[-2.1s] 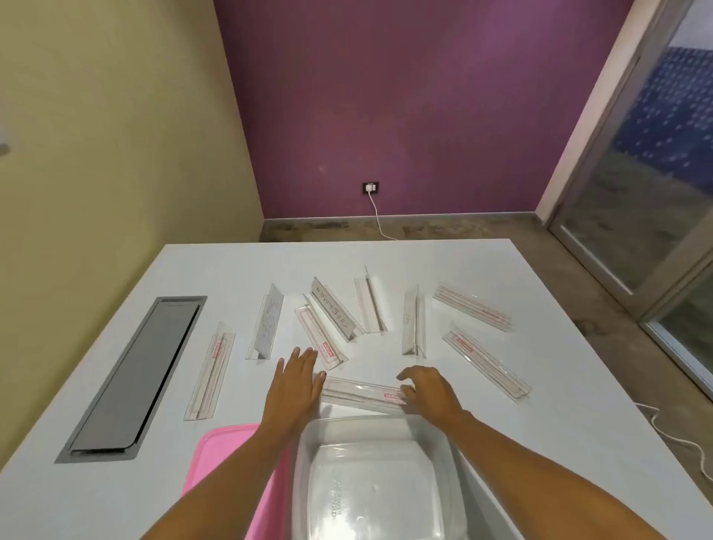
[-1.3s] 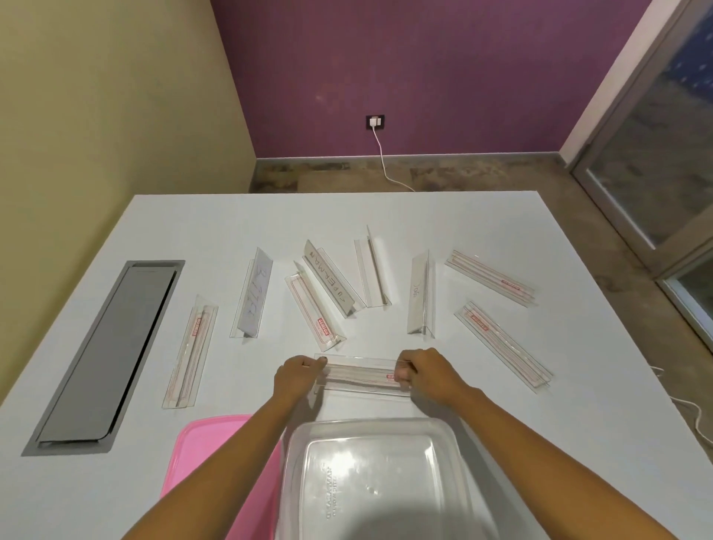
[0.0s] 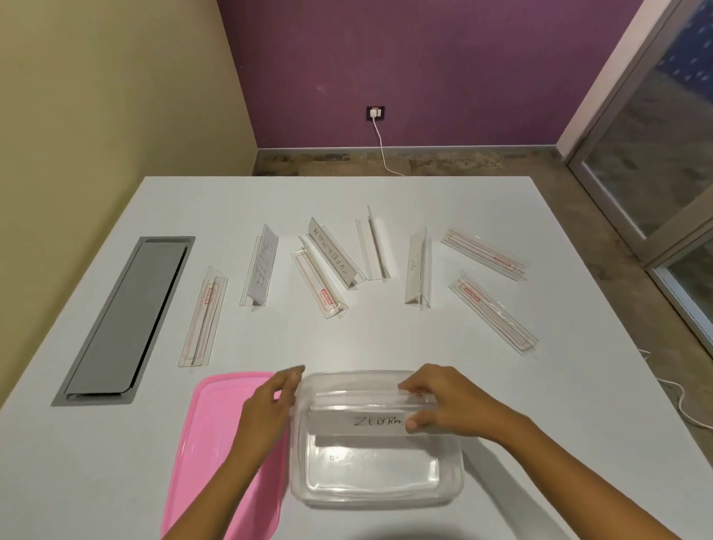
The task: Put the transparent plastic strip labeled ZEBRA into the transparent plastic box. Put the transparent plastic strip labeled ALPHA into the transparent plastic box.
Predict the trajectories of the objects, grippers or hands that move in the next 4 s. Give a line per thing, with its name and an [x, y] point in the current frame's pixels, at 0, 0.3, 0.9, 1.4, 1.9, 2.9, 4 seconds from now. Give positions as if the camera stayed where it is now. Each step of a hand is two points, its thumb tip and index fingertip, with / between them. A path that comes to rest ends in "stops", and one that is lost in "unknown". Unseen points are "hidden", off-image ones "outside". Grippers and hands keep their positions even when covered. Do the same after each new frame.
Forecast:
clear plastic strip labeled ALPHA: [320, 281] [320, 281] [320, 281] [320, 281] [315, 271] [342, 334] [363, 408]
left hand: [300, 378]/[305, 366] [300, 400]/[299, 376] [300, 397]/[300, 374] [312, 344]/[314, 338] [338, 289]/[334, 302] [311, 312]/[333, 325] [305, 391]/[307, 374]
right hand: [403, 427]/[398, 384] [397, 424]/[391, 400] [416, 434]/[393, 408] [379, 336]/[369, 325] [361, 299]/[355, 290] [373, 338]/[350, 299] [389, 424]/[376, 385]

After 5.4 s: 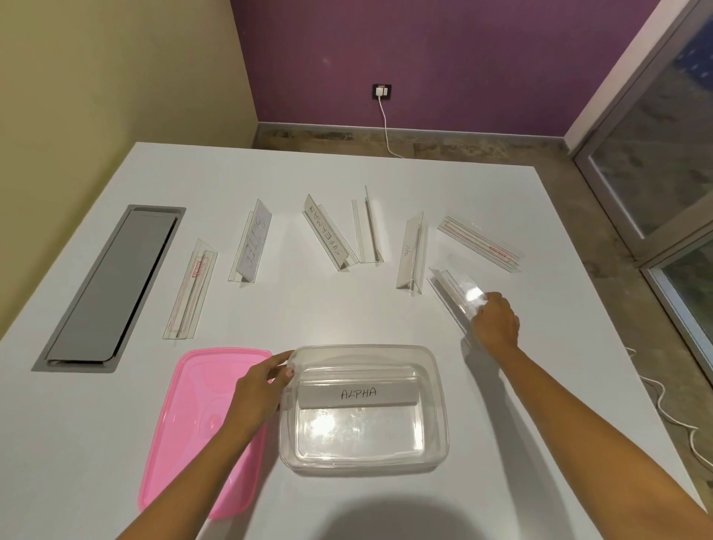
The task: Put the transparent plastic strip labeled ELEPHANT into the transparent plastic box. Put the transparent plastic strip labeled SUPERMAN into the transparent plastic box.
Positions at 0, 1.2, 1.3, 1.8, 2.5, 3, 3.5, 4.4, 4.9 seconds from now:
clear plastic strip labeled ELEPHANT: [463, 304] [350, 393] [350, 392] [354, 391] [354, 391] [354, 391] [354, 391] hidden hidden
clear plastic strip labeled SUPERMAN: [329, 234] [329, 234] [329, 234] [329, 234] [324, 231] [349, 236] [341, 277] [362, 384] [361, 391]
left hand: [290, 366]/[293, 350] [290, 366]/[296, 348] [289, 366]/[296, 347] [289, 365]/[293, 347] [287, 368]/[291, 349] [286, 347]/[290, 337] [353, 323]/[328, 297] [325, 395]/[343, 357] [324, 393]/[335, 365]
right hand: [471, 309]/[486, 298] [380, 399]/[369, 364] [384, 395]/[369, 364] [363, 320]/[362, 315] [353, 254]/[350, 247] [363, 279]/[366, 268] [334, 356]/[336, 333] [389, 397]/[372, 357] [384, 389]/[370, 363]

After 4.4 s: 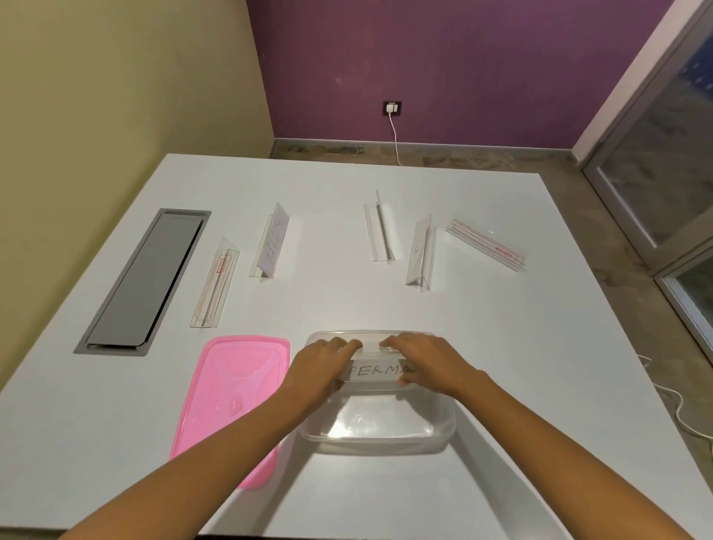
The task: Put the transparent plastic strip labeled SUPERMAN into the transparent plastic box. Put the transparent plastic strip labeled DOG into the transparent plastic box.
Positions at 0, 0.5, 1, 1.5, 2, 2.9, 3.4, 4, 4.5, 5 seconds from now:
clear plastic strip labeled DOG: [421, 253] [421, 253] [421, 253] [420, 251] [424, 250] [418, 278] [418, 263] [364, 377] [361, 377] [370, 378]
left hand: [339, 376]/[355, 341] [338, 376]/[348, 351] [321, 342]/[319, 327] [311, 338]/[323, 335] [311, 339]/[324, 335] [312, 337]/[323, 335] [313, 335]/[322, 333] [311, 337]/[317, 363] [311, 339]/[311, 354] [310, 338]/[320, 349]
right hand: [399, 379]/[383, 342] [394, 374]/[381, 349] [406, 284]/[410, 276] [412, 266]/[427, 269] [427, 269]/[437, 271] [430, 315]/[451, 297] [432, 301]/[441, 279] [409, 376]/[394, 344] [408, 379]/[398, 347] [391, 270]/[393, 272]

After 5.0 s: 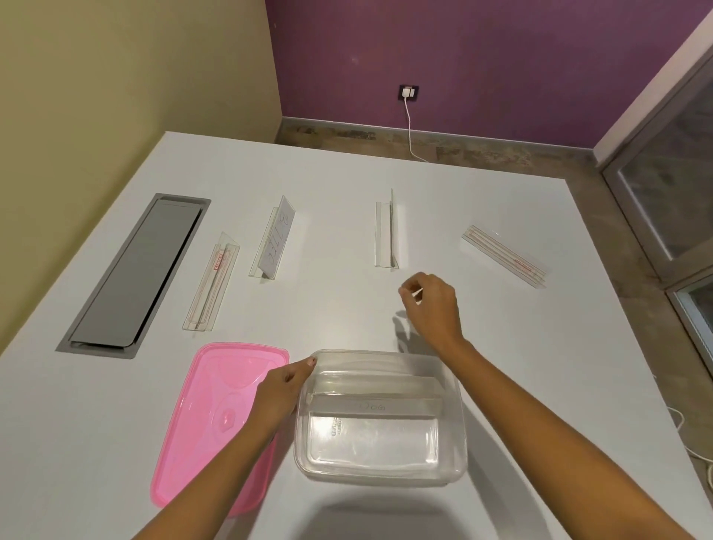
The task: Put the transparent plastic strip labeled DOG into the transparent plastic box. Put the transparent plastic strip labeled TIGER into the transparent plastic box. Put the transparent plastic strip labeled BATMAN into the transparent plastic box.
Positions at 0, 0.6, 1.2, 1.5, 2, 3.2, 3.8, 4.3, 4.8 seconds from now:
clear plastic strip labeled TIGER: [387, 233] [386, 229] [382, 229] [355, 282] [331, 326] [370, 447] [372, 446] stops
left hand: [313, 358]/[323, 372] [313, 357]/[322, 360] [328, 330]/[319, 316] [366, 311]/[359, 303] [377, 348]/[351, 349] [311, 457]/[323, 436] [314, 451]/[327, 447] [346, 407]/[359, 379] [361, 390]/[365, 367]
right hand: [405, 286]/[406, 288] [397, 255]/[402, 254] [401, 281]/[397, 279] [375, 344]/[367, 339] [386, 378]/[389, 351] [419, 461]/[408, 429] [418, 437]/[405, 419] [505, 334]/[484, 327] [521, 282]/[518, 263]

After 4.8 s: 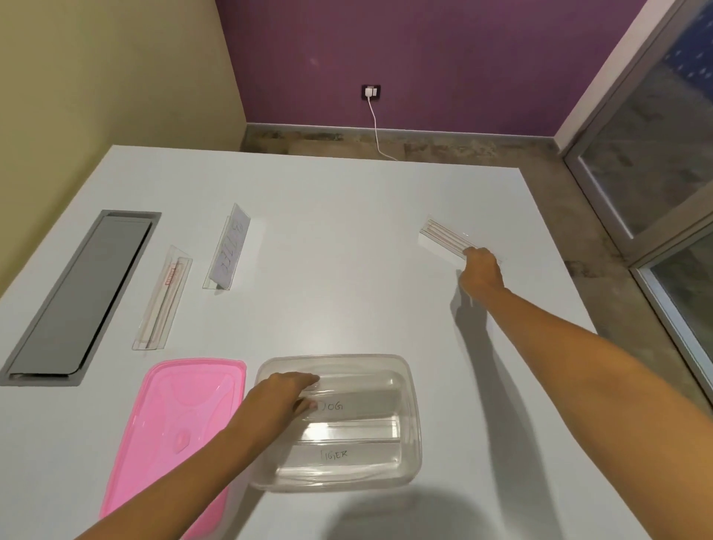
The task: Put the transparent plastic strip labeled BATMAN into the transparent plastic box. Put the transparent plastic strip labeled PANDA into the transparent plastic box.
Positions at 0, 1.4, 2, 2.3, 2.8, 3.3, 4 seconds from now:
clear plastic strip labeled BATMAN: [457, 245] [403, 303] [335, 427] [331, 451] [327, 458] stops
clear plastic strip labeled PANDA: [163, 299] [163, 299] [163, 299] [163, 299] [163, 299] [164, 293] [179, 286]
left hand: [315, 396]/[320, 372] [332, 370]/[336, 340] [298, 463]/[299, 409] [305, 445]/[308, 417] [299, 440]/[305, 426] [164, 336]/[136, 329] [128, 323]/[150, 324]
right hand: [474, 272]/[471, 253] [422, 300]/[408, 322] [368, 450]/[356, 406] [369, 464]/[355, 420] [363, 445]/[354, 420] [328, 396]/[324, 399] [334, 380]/[324, 375]

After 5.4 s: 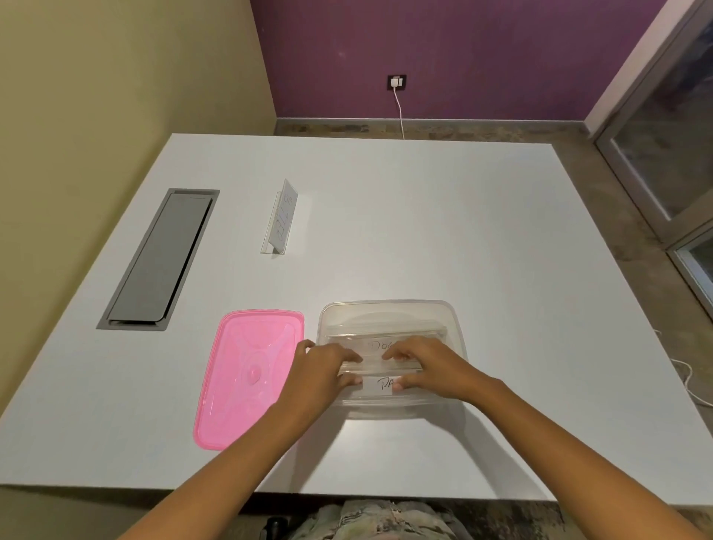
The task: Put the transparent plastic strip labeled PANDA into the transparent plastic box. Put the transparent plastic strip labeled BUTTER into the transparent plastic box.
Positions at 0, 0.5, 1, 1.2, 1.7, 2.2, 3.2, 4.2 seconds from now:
clear plastic strip labeled BUTTER: [281, 218] [281, 218] [281, 218] [281, 218] [283, 215] [303, 205] [387, 314] [379, 385]
left hand: [364, 372]/[362, 353] [360, 369]/[362, 362] [316, 305]/[316, 305] [281, 260]/[271, 256] [274, 237]/[271, 245] [303, 243]/[300, 244] [349, 324]/[315, 274] [323, 373]/[334, 361]
right hand: [391, 391]/[384, 359] [393, 392]/[388, 363] [408, 317]/[398, 315] [400, 306]/[393, 295] [394, 295]/[392, 300] [393, 286]/[387, 284] [412, 351]/[406, 309] [415, 390]/[393, 356]

